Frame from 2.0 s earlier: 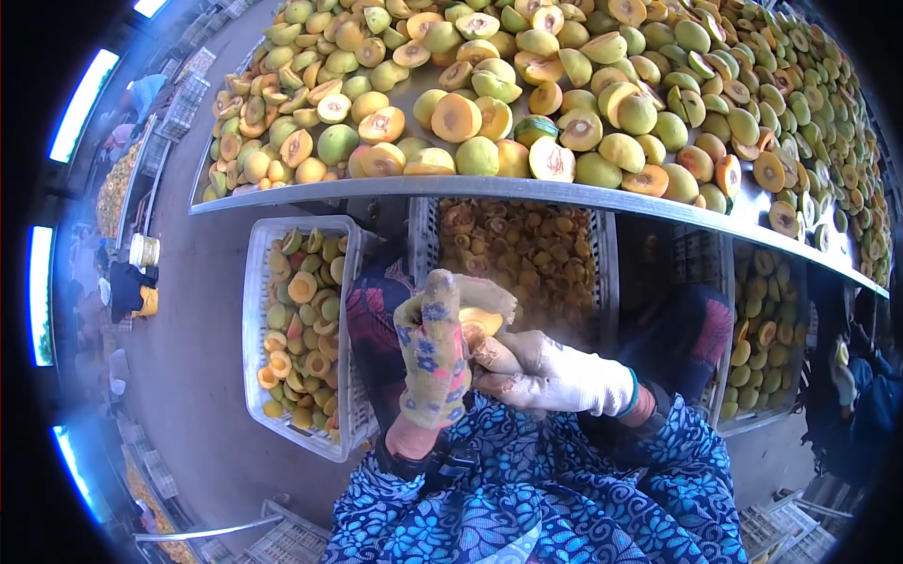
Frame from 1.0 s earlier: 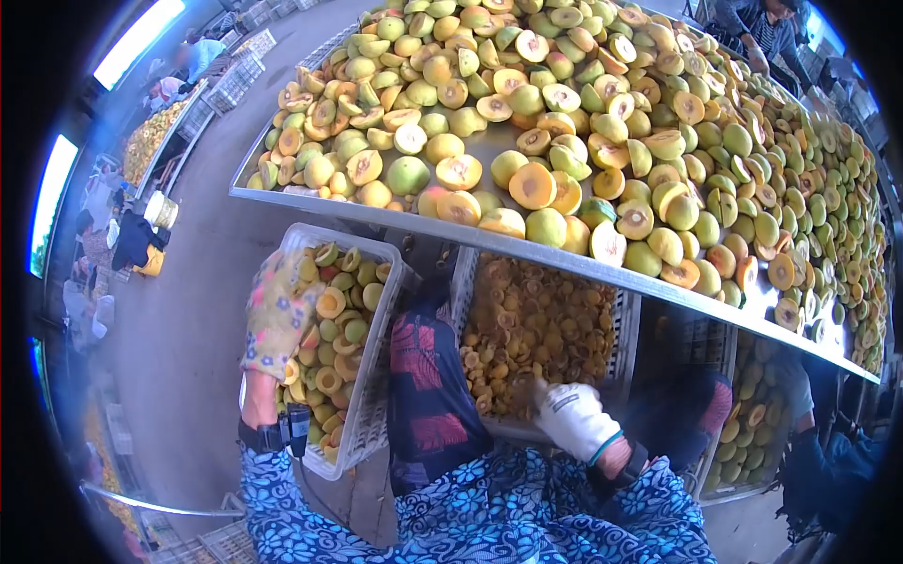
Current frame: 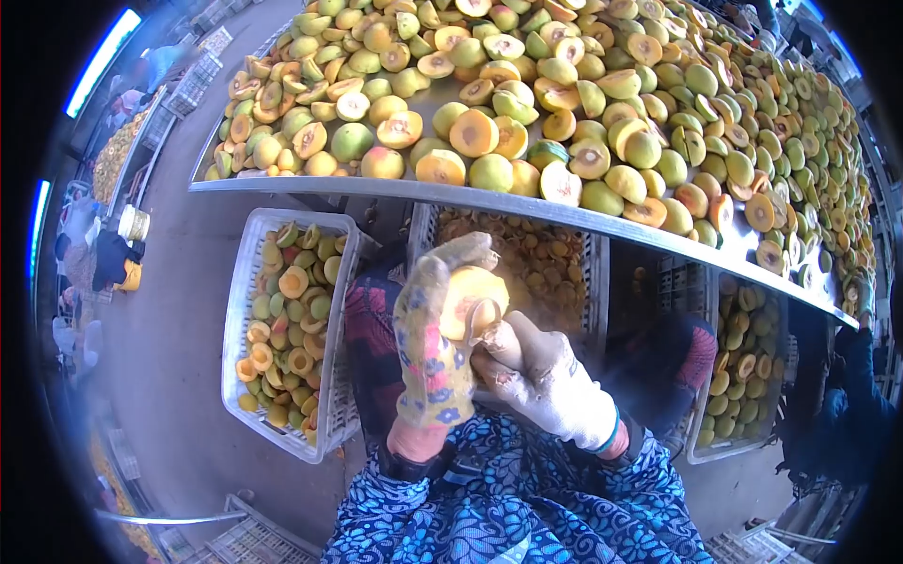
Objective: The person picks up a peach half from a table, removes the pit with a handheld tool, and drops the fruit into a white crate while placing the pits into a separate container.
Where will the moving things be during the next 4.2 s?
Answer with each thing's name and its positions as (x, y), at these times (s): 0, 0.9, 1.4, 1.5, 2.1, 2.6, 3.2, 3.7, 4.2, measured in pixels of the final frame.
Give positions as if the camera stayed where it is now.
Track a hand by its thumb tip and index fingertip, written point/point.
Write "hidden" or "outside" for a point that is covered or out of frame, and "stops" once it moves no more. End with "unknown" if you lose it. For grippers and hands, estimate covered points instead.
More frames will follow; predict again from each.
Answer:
pitting tool with metal loop and wooden handle: (494, 333) (486, 342) (494, 324) (497, 326) (503, 307) (502, 320) (482, 341) (434, 322) (473, 309)
orange-fleshed peach half: (473, 302) (480, 304) (493, 298) (495, 302) (498, 288) (508, 285) (489, 307) (423, 291) (283, 336)
left hand: (433, 266)/(470, 244) (473, 276)/(495, 277) (478, 263)/(509, 266) (478, 262)/(509, 267) (477, 251)/(511, 253) (513, 239)/(529, 274) (510, 279)/(505, 318) (403, 234)/(443, 285) (266, 325)/(269, 313)
right hand: (480, 368)/(495, 347) (471, 364)/(470, 342) (481, 355)/(479, 326) (486, 353)/(483, 329) (498, 345)/(476, 324) (493, 351)/(488, 356) (484, 367)/(503, 385) (434, 346)/(449, 369) (471, 342)/(482, 344)

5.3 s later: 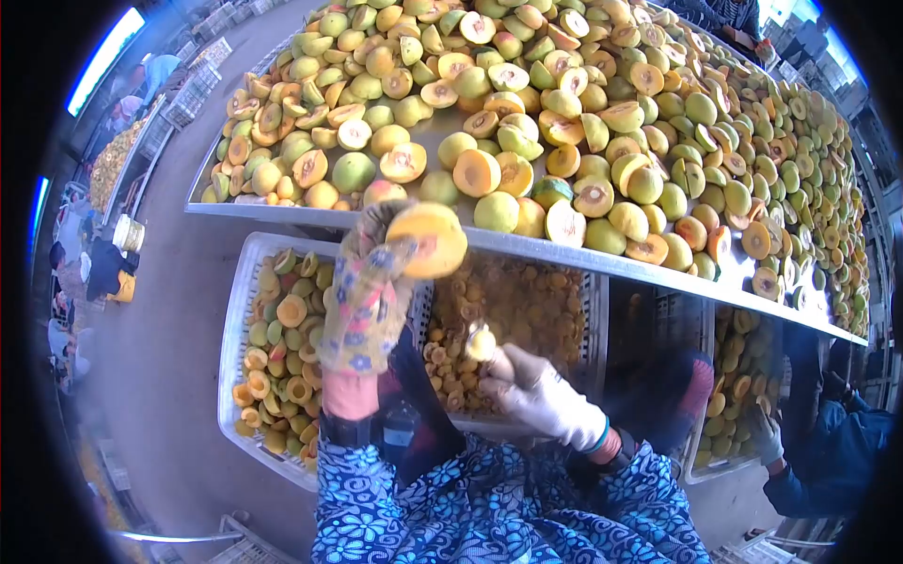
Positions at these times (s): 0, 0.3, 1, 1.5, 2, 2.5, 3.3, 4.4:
pitting tool with metal loop and wooden handle: (490, 357) (510, 359) (518, 337) (501, 368) (502, 375) (491, 394) (488, 384) (527, 389)
yellow-orange peach half: (427, 240) (458, 342) (462, 346) (487, 353) (492, 355) (484, 367) (486, 362) hidden
peach pit with yellow flesh: (480, 343) (505, 338) hidden hidden hidden hidden hidden hidden
left hand: (415, 235)/(410, 204) (464, 334)/(459, 299) (425, 312)/(462, 304) (467, 335)/(480, 315) (493, 324)/(498, 329) (474, 336)/(489, 342) (480, 334)/(506, 348) (283, 373)/(270, 351)
right hand: (488, 385)/(491, 368) (503, 384)/(491, 381) (509, 362)/(506, 372) (486, 397)/(496, 387) (492, 400)/(482, 390) (491, 425)/(485, 428) (503, 405)/(505, 425) (527, 408)/(533, 390)

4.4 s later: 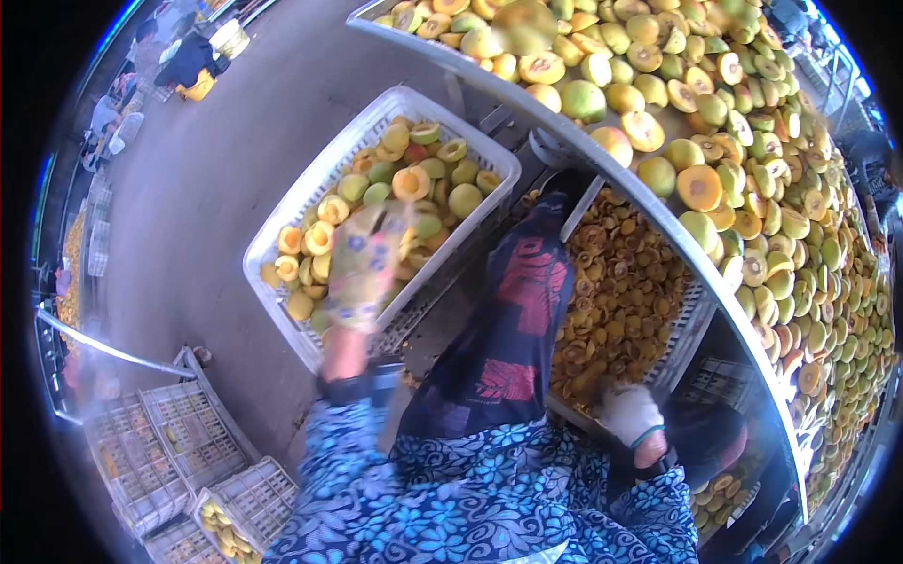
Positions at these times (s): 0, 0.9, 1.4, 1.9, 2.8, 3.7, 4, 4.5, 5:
pitting tool with metal loop and wooden handle: (604, 386) (614, 344) (745, 353) (732, 336) (678, 339) (631, 345) (643, 339) (642, 354) (645, 363)
orange-fleshed peach half: (700, 188) (696, 188) (724, 339) (663, 291) (692, 314) (647, 321) (648, 316) (645, 332) (652, 347)
left hand: (395, 246)/(396, 214) (681, 182)/(716, 169) (735, 381)/(739, 305) (653, 240)/(684, 268) (708, 299)/(712, 277) (672, 289)/(667, 315) (667, 276)/(663, 289) (672, 300)/(662, 328) (687, 322)/(664, 344)
right hand: (597, 404)/(607, 390) (613, 376)/(627, 358) (730, 363)/(717, 345) (711, 353)/(706, 348) (664, 359)/(667, 353) (622, 362)/(607, 349) (640, 354)/(612, 354) (637, 368)/(618, 379) (639, 377)/(636, 408)

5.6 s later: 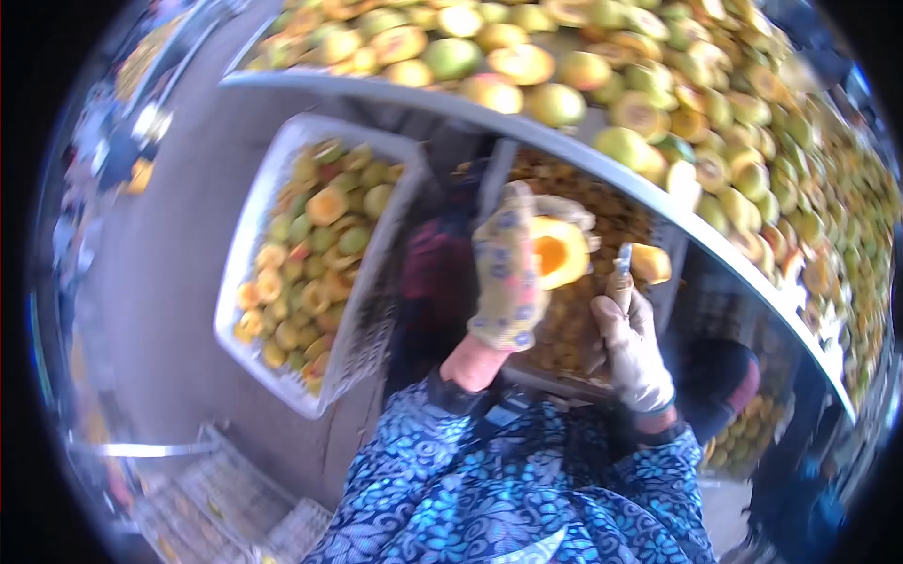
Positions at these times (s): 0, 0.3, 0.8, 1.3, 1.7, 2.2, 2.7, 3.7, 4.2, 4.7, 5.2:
pitting tool with metal loop and wooden handle: (621, 282) (584, 298) (556, 351) (558, 313) (639, 299) (627, 308) (599, 331) (589, 320) (625, 320) (582, 309) (558, 342)
orange-fleshed peach half: (555, 252) (316, 314) hidden hidden hidden hidden hidden hidden hidden hidden hidden
pale peach half with reddish center: (521, 63) (521, 63) (521, 63) (551, 72) (611, 209) (644, 277) (609, 301) (602, 282) (636, 287) (594, 268) hidden
left hand: (515, 191)/(570, 213) (307, 298)/(309, 277) (305, 260)/(312, 231) (546, 75)/(544, 28) (580, 153)/(607, 152) (624, 239)/(647, 222) (587, 255)/(616, 258) (622, 235)/(618, 270) (650, 227)/(655, 270) (586, 244)/(592, 213) (285, 310)/(278, 282)
right hand: (594, 304)/(590, 308) (583, 315)/(592, 286) (558, 375)/(570, 360) (566, 341)/(575, 320) (618, 330)/(620, 312) (612, 342)/(605, 311) (587, 369)/(573, 343) (593, 357)/(560, 365) (639, 348)/(623, 377) (586, 326)/(585, 352) (560, 357)/(562, 339)

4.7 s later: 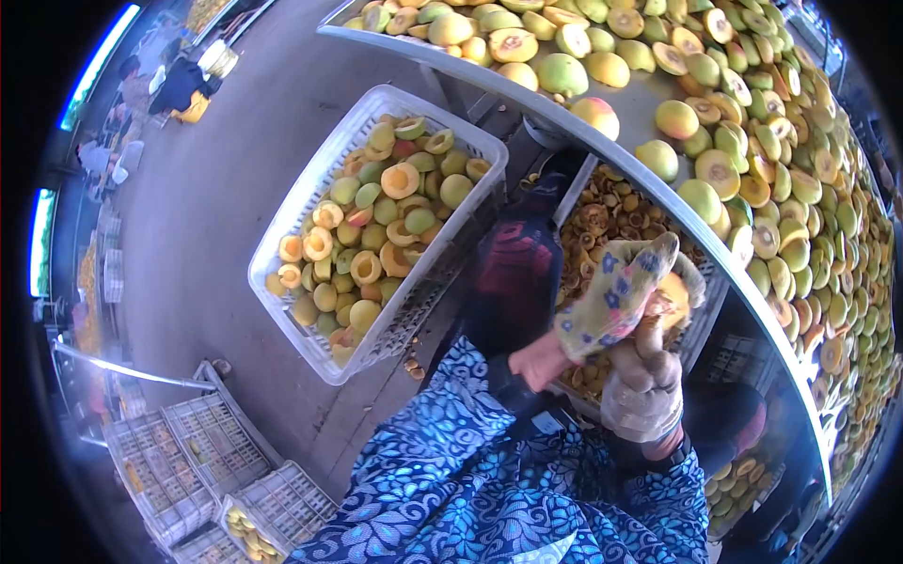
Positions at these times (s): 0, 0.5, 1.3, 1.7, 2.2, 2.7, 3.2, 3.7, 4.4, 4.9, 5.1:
pitting tool with metal loop and wooden handle: (649, 334) (597, 364) (600, 347) (677, 331) (673, 332) (667, 349) (677, 357) (674, 323) (587, 354) (666, 333) (694, 335)
yellow-green peach half with slight blush: (676, 118) (676, 118) (691, 112) (656, 216) (672, 304) (673, 314) (671, 322) (512, 241) hidden hidden hidden
green peach half: (655, 159) (655, 159) (655, 159) (655, 159) (655, 159) (655, 159) (655, 159) (655, 159) (655, 159) (674, 178) (676, 279)
left hand: (666, 277)/(675, 252) (338, 271)/(338, 242) (716, 135)/(706, 104) (677, 151)/(703, 182) (700, 268)/(707, 279) (713, 281)/(705, 304) (721, 285)/(703, 319) (502, 186)/(542, 207) (644, 127)/(665, 114) (691, 109)/(724, 151) (693, 208)/(720, 249)
right hand: (651, 350)/(642, 373) (596, 379)/(601, 362) (599, 373)/(608, 354) (660, 364)/(662, 357) (659, 361)/(652, 341) (660, 379)/(636, 377) (677, 389)/(664, 405) (669, 352)/(663, 358) (578, 378)/(591, 360) (654, 364)/(653, 343) (678, 365)/(681, 341)

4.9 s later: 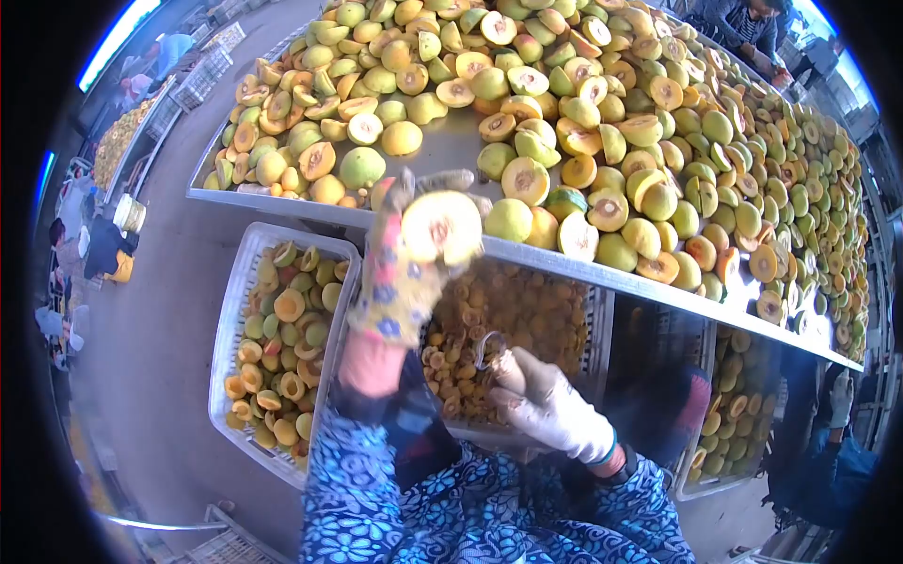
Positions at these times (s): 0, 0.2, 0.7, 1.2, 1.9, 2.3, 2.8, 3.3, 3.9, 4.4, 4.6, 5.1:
pitting tool with metal loop and wooden handle: (501, 364) (514, 360) (511, 374) (508, 390) (511, 370) (489, 393) (498, 359) (542, 339) (550, 347) (514, 356) (515, 352) (491, 355)
green peach half: (442, 228) (477, 319) (502, 346) (511, 361) (274, 373) hidden hidden hidden hidden hidden hidden hidden
yellow peach half with red blush: (385, 193) (385, 193) (385, 193) (385, 193) (385, 193) (385, 193) (423, 207) (517, 313) (534, 318) (501, 334) (505, 332) (486, 336)
left hand: (404, 170)/(465, 179) (427, 263)/(493, 275) (507, 326)/(508, 333) (501, 309)/(520, 342) (268, 362)/(261, 346) (299, 241)/(293, 203) (381, 164)/(444, 161) (494, 279)/(537, 264) (526, 322)/(526, 272) (477, 299)/(509, 292) (484, 302)/(517, 291) (487, 304)/(502, 315)
right hand: (495, 397)/(496, 376) (502, 395)/(506, 369) (505, 407)/(497, 383) (499, 416)/(488, 416) (505, 391)/(513, 377) (492, 417)/(500, 392) (495, 389)/(506, 377) (528, 369)/(528, 348) (538, 379)/(546, 356) (511, 386)/(515, 359) (509, 380)/(510, 357) (484, 379)/(480, 366)

